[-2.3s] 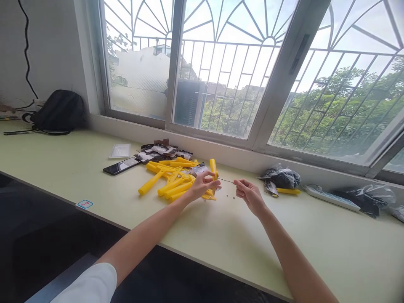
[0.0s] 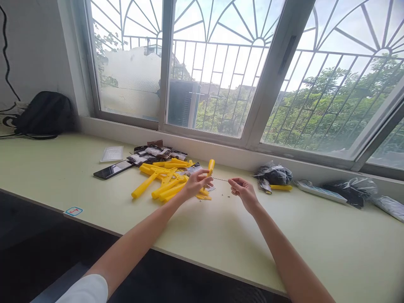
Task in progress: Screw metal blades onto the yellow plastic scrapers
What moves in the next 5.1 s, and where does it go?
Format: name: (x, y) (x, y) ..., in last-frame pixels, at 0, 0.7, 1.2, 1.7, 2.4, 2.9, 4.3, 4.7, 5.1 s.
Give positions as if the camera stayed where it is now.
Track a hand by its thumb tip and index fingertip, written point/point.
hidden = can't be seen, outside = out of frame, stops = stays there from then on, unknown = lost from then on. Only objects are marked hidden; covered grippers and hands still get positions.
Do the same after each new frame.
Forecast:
left hand: (213, 178)/(211, 174) (213, 178)/(212, 174) (215, 183)/(213, 177) (216, 190)/(216, 184) (215, 182)/(216, 175) (208, 172)/(208, 167) (207, 171)/(209, 169) (212, 176)/(213, 173) (210, 174)/(210, 171)
right hand: (229, 180)/(231, 183) (230, 179)/(231, 182) (231, 178)/(229, 178) (223, 180)/(221, 186) (225, 179)/(221, 183) (226, 177)/(221, 179) (224, 179)/(219, 179) (221, 180)/(216, 180) (225, 179)/(220, 179)

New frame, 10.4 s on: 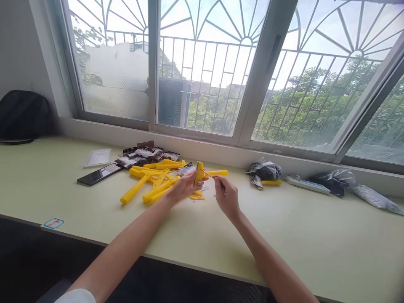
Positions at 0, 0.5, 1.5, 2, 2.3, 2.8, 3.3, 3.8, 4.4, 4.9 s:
yellow plastic scraper: (203, 173) (205, 174) (193, 167) (196, 171) (195, 171) (198, 169) (198, 170) (203, 173) stops
small screwdriver: (215, 178) (214, 178) (224, 174) (222, 177) (218, 180) (218, 182) (220, 185) (218, 179) stops
left hand: (198, 171)/(203, 172) (200, 173)/(205, 174) (201, 172)/(198, 166) (207, 181)/(205, 173) (206, 182)/(204, 174) (205, 186)/(205, 181) (202, 187)/(204, 182) (206, 190)/(211, 184) (209, 194)/(212, 186) (209, 194)/(213, 186)
right hand: (217, 180)/(212, 180) (215, 181)/(210, 181) (229, 175)/(224, 176) (227, 177)/(223, 177) (221, 179)/(218, 180) (220, 183)/(219, 185) (220, 185)/(219, 189) (213, 183)/(213, 183) (211, 187)/(215, 192) (210, 187)/(220, 195)

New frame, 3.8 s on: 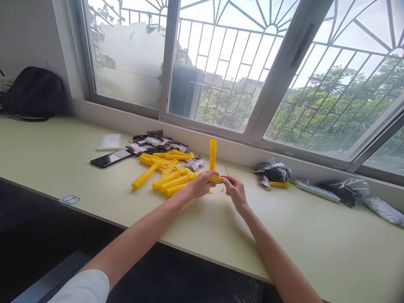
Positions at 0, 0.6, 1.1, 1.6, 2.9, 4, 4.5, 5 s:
yellow plastic scraper: (213, 167) (214, 169) (214, 169) (214, 169) (217, 169) (211, 173) stops
left hand: (214, 184)/(220, 178) (217, 188)/(221, 181) (217, 188)/(221, 180) (219, 187)/(223, 178) (224, 187)/(226, 179) (208, 159)/(216, 173) (209, 161)/(207, 178) (211, 164)/(204, 178)
right hand: (222, 177)/(222, 178) (220, 182)/(223, 186) (219, 181)/(228, 190) (223, 180)/(224, 186) (226, 180)/(231, 186) (231, 175)/(227, 179) (226, 179)/(222, 183) (225, 180)/(221, 184)

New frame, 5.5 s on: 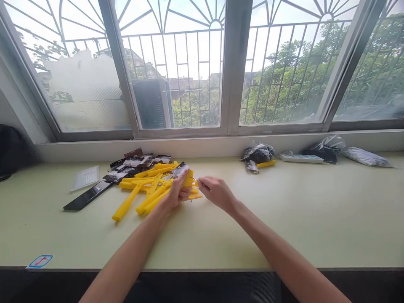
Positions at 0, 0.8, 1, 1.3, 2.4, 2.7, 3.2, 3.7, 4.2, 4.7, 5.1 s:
yellow plastic scraper: (190, 180) (190, 179) (186, 178) (188, 177) (199, 179) stops
small screwdriver: (201, 183) (196, 181) (200, 179) (205, 178) (214, 190) (214, 190) (214, 191) stops
left hand: (188, 169)/(187, 184) (188, 169)/(187, 182) (185, 168)/(185, 180) (184, 167)/(184, 179) (191, 170)/(201, 176) (192, 171)/(201, 175) (196, 172)/(201, 176) (197, 173)/(202, 177) (198, 175)/(199, 177) (200, 177)/(200, 175) (202, 178)/(200, 175)
right hand: (201, 182)/(203, 191) (196, 178)/(198, 188) (199, 178)/(200, 186) (204, 176)/(203, 181) (212, 190)/(211, 195) (212, 190)/(211, 194) (214, 185)/(218, 201) (216, 193)/(220, 199) (212, 190)/(218, 195) (213, 188)/(218, 192) (213, 189)/(218, 191)

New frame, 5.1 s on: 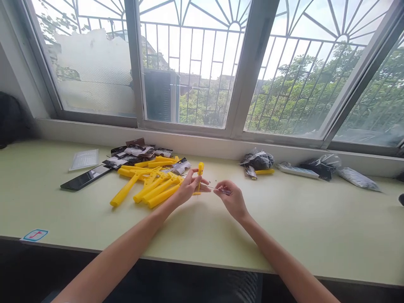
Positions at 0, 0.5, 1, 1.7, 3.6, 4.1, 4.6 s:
small screwdriver: (217, 190) (214, 188) (208, 181) (210, 179) (255, 176) (254, 172) (261, 175)
left hand: (204, 175)/(202, 173) (203, 175)/(201, 171) (196, 170)/(194, 169) (197, 172)/(195, 171) (205, 176)/(203, 174) unknown
right hand: (213, 188)/(217, 191) (211, 187)/(215, 191) (208, 175)/(214, 185) (211, 174)/(211, 178) (252, 177)/(252, 175) (247, 175)/(259, 175) (257, 176)/(261, 183)

